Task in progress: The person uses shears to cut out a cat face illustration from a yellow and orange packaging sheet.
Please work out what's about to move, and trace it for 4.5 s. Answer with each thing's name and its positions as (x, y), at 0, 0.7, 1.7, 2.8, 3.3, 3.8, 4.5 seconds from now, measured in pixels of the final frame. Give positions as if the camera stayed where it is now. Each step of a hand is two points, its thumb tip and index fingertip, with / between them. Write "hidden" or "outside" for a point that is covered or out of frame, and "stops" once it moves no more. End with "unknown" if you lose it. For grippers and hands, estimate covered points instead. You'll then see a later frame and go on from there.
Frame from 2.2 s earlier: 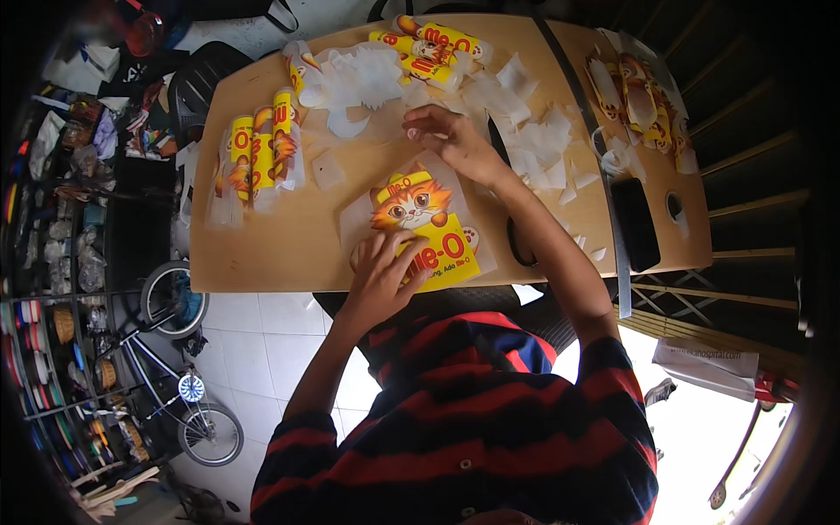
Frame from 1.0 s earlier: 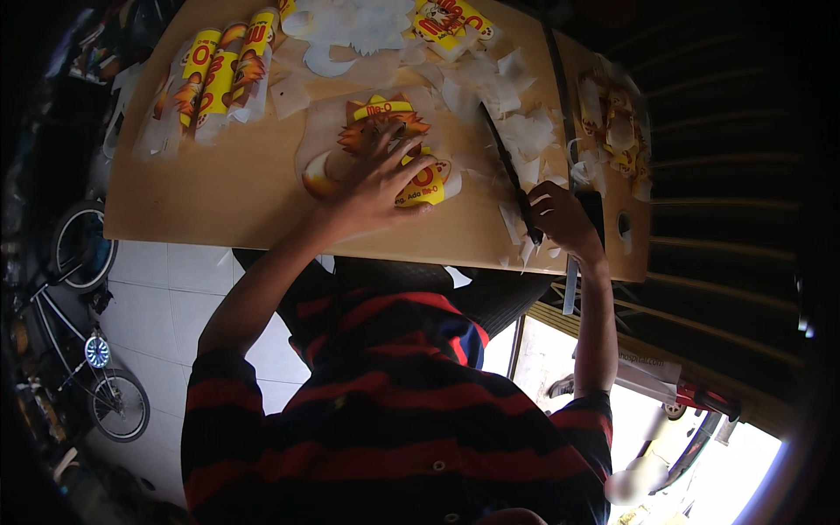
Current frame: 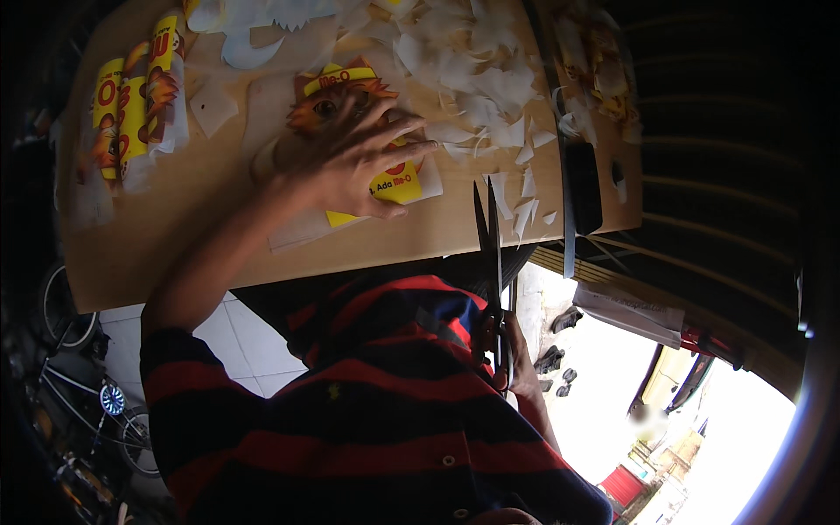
large black shears: (493, 289) (460, 278) (455, 270) (459, 271) (459, 271) (457, 265) (449, 259)
right hand: (498, 388)/(484, 317) (455, 347)/(447, 311) (463, 341)/(447, 308) (480, 346)/(451, 306) (471, 348)/(453, 310) (467, 334)/(452, 311) (452, 328)/(447, 302)

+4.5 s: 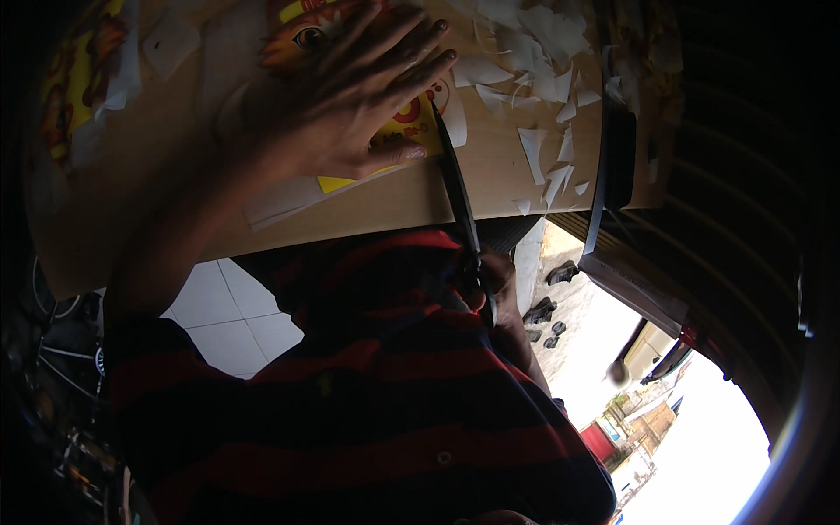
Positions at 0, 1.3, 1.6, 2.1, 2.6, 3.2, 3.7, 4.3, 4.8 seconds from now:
yellow and orange Me-O cat sheet: (346, 100) (335, 125) (336, 125) (335, 124) (335, 125) (337, 125) (339, 100) stops
large black shears: (465, 220) (451, 213) (448, 211) (444, 211) (456, 205) (470, 197) (478, 235) (453, 235) (446, 224)
left hand: (422, 149)/(451, 50) (430, 149)/(422, 49) (432, 148)/(421, 51) (436, 150)/(422, 53) (436, 153)/(425, 55) (439, 159)/(424, 56) (391, 134)/(436, 78) (395, 134)/(446, 76) (404, 140)/(448, 72)
right hand: (463, 305)/(457, 269) (448, 299)/(435, 259) (437, 299)/(428, 254) (426, 296)/(421, 252) (441, 292)/(440, 251) (443, 271)/(455, 259) (469, 313)/(464, 277) (451, 285)/(437, 279) (429, 293)/(429, 271)

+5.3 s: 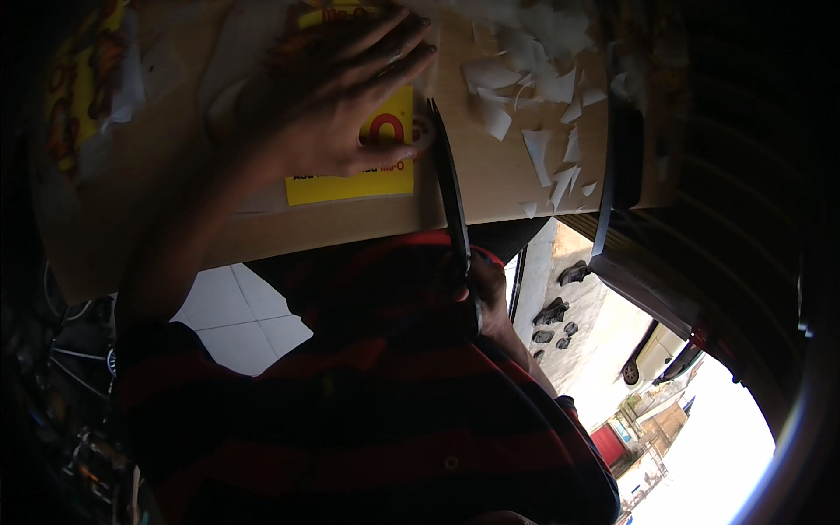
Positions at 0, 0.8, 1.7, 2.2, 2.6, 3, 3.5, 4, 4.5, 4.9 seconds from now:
yellow and orange Me-O cat sheet: (343, 109) (333, 113) (337, 112) (337, 114) (336, 115) (335, 116) (338, 115) (336, 120) (333, 124) (331, 125)
large black shears: (457, 226) (467, 231) (466, 225) (468, 225) (465, 225) (465, 222) (471, 219) stops
left hand: (411, 141)/(433, 42) (402, 160)/(432, 67) (398, 159)/(431, 68) (396, 161)/(433, 69) (395, 161)/(433, 71) (394, 170)/(433, 75) (409, 170)/(418, 46) (394, 179)/(432, 63) (382, 179)/(441, 68) (382, 184)/(444, 79)
right hand: (447, 286)/(444, 276) (468, 302)/(463, 277) (476, 282)/(462, 279) (452, 296)/(467, 282) (452, 299)/(465, 286) (463, 290)/(472, 281) (473, 290)/(471, 267) (488, 300)/(476, 259) (494, 292)/(482, 247) (491, 302)/(480, 249)

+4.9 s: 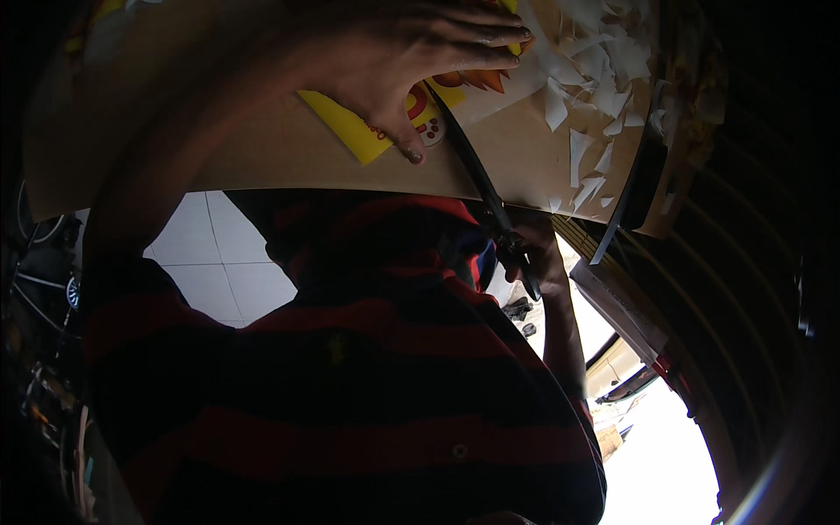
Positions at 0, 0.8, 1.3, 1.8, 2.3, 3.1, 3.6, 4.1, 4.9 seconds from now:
yellow and orange Me-O cat sheet: (386, 63) (411, 51) (410, 63) (407, 68) (404, 69) (406, 68) (405, 57) (391, 61) (382, 65)
large black shears: (492, 197) (476, 188) (473, 188) (473, 192) (472, 190) (488, 185) (502, 195) (497, 192) (506, 190)
left hand: (420, 139)/(517, 56) (498, 119)/(510, 2) (485, 103)/(515, 19) (489, 110)/(505, 21) (490, 113)/(488, 16) (494, 117)/(490, 17) (432, 110)/(516, 39) (439, 96)/(494, 47) (416, 111)/(497, 48)
right hand: (494, 286)/(492, 230) (459, 269)/(450, 239) (457, 267)/(443, 234) (456, 271)/(439, 233) (449, 266)/(443, 238) (465, 246)/(459, 231) (491, 269)/(486, 245) (495, 273)/(493, 228) (511, 280)/(506, 232)

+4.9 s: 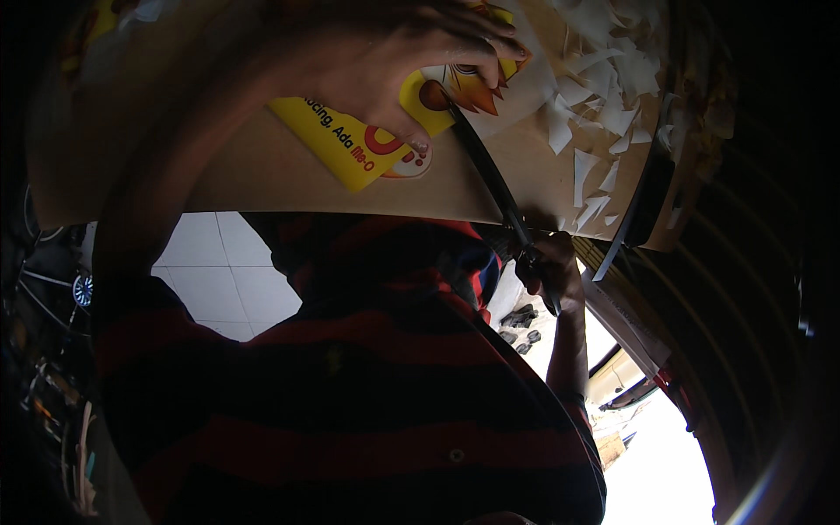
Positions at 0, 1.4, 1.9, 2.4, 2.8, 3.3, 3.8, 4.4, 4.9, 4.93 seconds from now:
yellow and orange Me-O cat sheet: (383, 84) (382, 83) (384, 81) (383, 80) (408, 86) (422, 111) (423, 114) (418, 113) (418, 120) (421, 121)
large black shears: (509, 207) (504, 204) (504, 206) (502, 208) (494, 206) (481, 204) (498, 214) (503, 222) (494, 213) (497, 214)
left hand: (418, 131)/(501, 66) (419, 136)/(507, 68) (417, 138)/(501, 78) (409, 136)/(499, 79) (457, 139)/(525, 51) (473, 123)/(494, 39) (477, 148)/(500, 48) (484, 185)/(493, 45) (471, 140)/(496, 49) (474, 142)/(503, 49)
right hand: (512, 298)/(509, 249) (503, 289)/(510, 251) (507, 289)/(507, 252) (515, 290)/(505, 256) (493, 298)/(480, 258) (468, 294)/(450, 260) (487, 298)/(470, 264) (511, 313)/(477, 285) (483, 301)/(469, 256) (485, 301)/(471, 255)

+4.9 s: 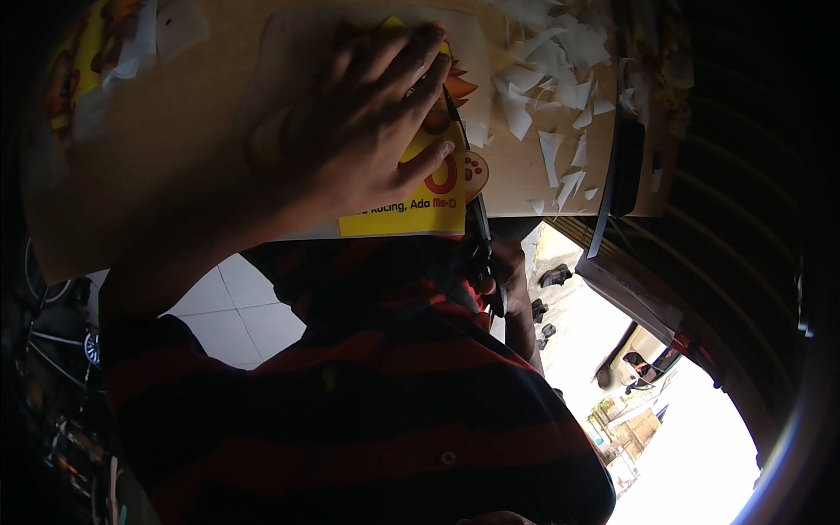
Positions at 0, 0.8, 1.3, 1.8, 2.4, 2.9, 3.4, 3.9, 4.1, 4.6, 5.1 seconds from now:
yellow and orange Me-O cat sheet: (386, 134) (388, 138) (389, 138) (411, 141) (423, 156) (422, 150) (422, 151) (427, 153) (425, 158) (391, 143) (350, 129)
large black shears: (478, 210) (467, 214) (467, 215) (471, 244) (485, 246) (484, 243) (493, 249) (518, 214) (555, 167) (502, 236) (528, 216)
left hand: (438, 144)/(447, 52) (448, 150)/(434, 54) (442, 149)/(441, 52) (443, 152)/(452, 66) (436, 168)/(452, 92) (461, 213)/(467, 89) (460, 216)/(467, 99) (451, 188)/(464, 112) (442, 195)/(459, 126) (411, 141)/(435, 72) (347, 131)/(429, 61)
right hand: (480, 294)/(461, 255) (455, 293)/(437, 254) (443, 291)/(437, 251) (463, 283)/(444, 249) (466, 272)/(446, 233) (471, 272)/(447, 225) (489, 258)/(462, 227) (530, 256)/(480, 241) (558, 247)/(510, 216) (505, 308)/(496, 295) (520, 281)/(508, 263)

